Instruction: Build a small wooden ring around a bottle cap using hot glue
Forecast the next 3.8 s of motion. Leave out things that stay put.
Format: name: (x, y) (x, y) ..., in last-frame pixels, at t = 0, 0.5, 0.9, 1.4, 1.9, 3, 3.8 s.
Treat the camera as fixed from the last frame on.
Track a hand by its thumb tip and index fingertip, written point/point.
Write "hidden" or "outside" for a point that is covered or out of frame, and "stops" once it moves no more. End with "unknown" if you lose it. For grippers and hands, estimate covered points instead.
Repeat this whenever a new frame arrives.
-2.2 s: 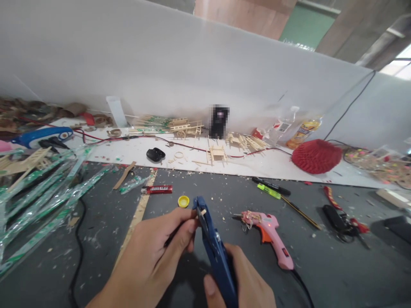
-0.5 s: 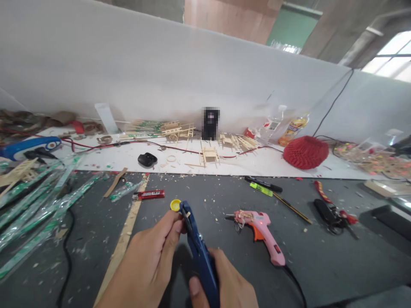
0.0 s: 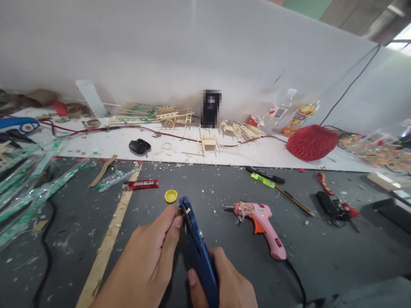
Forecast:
blue hand cutter: hidden (197, 252) (182, 230) (161, 201) (195, 196) (268, 203) (221, 252)
thin wooden stick: hidden hidden hidden (113, 260) (136, 251) (168, 243) (196, 222)
left hand: (181, 218)/(183, 243) (179, 223)/(186, 233) (163, 206)/(156, 223) (122, 192)/(119, 193) (166, 196)/(158, 212) (188, 199)/(187, 212) (191, 223)/(184, 265)

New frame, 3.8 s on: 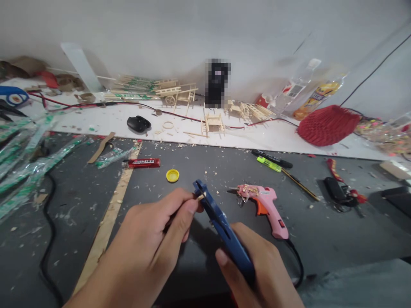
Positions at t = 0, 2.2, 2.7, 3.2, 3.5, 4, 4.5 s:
blue hand cutter: (223, 229) (211, 189) (212, 187) (229, 192) (232, 189) (237, 184) (232, 182)
thin wooden stick: (198, 199) hidden (172, 232) (163, 239) (158, 243) (193, 195) (184, 192)
left hand: (192, 200)/(184, 240) (196, 166)/(192, 179) (196, 167)/(193, 167) unknown
right hand: (217, 244)/(220, 256) (242, 206)/(236, 207) (242, 197)/(240, 197) (258, 196)/(258, 197) (260, 194)/(262, 192) (259, 185)/(264, 180) (256, 177)/(250, 165)

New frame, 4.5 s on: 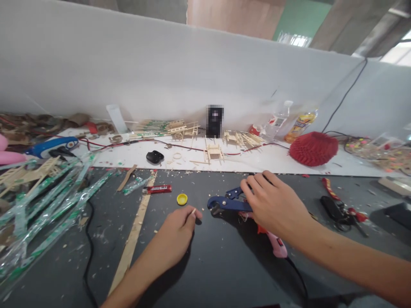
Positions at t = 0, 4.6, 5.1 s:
blue hand cutter: (233, 203) hidden (209, 239)
left hand: (205, 213)/(201, 218) (196, 213)/(201, 225) (194, 213)/(202, 218)

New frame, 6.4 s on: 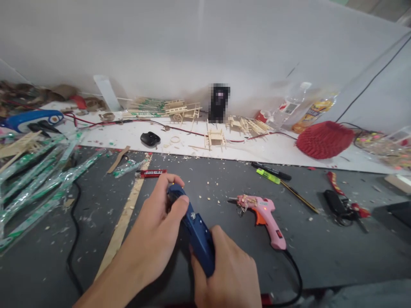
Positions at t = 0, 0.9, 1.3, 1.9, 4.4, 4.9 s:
blue hand cutter: (196, 230) (199, 202) (212, 196) (262, 194) (218, 242) (215, 240)
thin wooden stick: hidden (169, 232) (165, 229) (177, 219) (196, 210) (197, 209)
left hand: (181, 194)/(182, 191) (188, 172)/(187, 179) (193, 181)/(191, 187) (208, 191)/(205, 191) (187, 212)/(192, 236) (189, 211)/(192, 238)
right hand: (203, 248)/(205, 255) (225, 222)/(219, 220) (243, 215)/(237, 214) (271, 210)/(282, 222) (215, 252)/(219, 261) (210, 254)/(217, 260)

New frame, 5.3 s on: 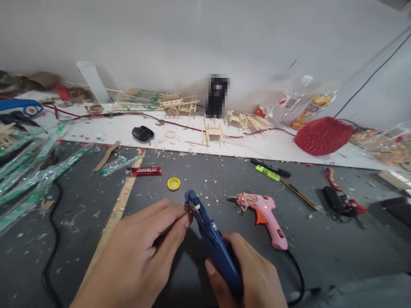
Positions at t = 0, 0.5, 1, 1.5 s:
blue hand cutter: (213, 240) (206, 239) (197, 222) (216, 218)
thin wooden stick: (194, 209) (169, 224) hidden hidden
left hand: (186, 214)/(191, 239) (187, 210)/(184, 205) (181, 197)/(182, 196) (200, 204)/(199, 195)
right hand: (208, 256)/(215, 259) (211, 257)/(214, 266) (218, 244)/(213, 248) (251, 241)/(241, 240)

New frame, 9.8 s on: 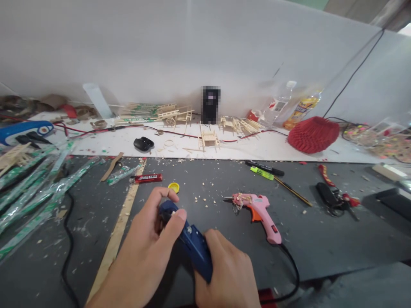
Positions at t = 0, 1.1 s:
blue hand cutter: (191, 240) (204, 214)
left hand: (175, 206)/(177, 205) (187, 208)/(190, 194)
right hand: (205, 265)/(201, 258) (231, 233)/(222, 232)

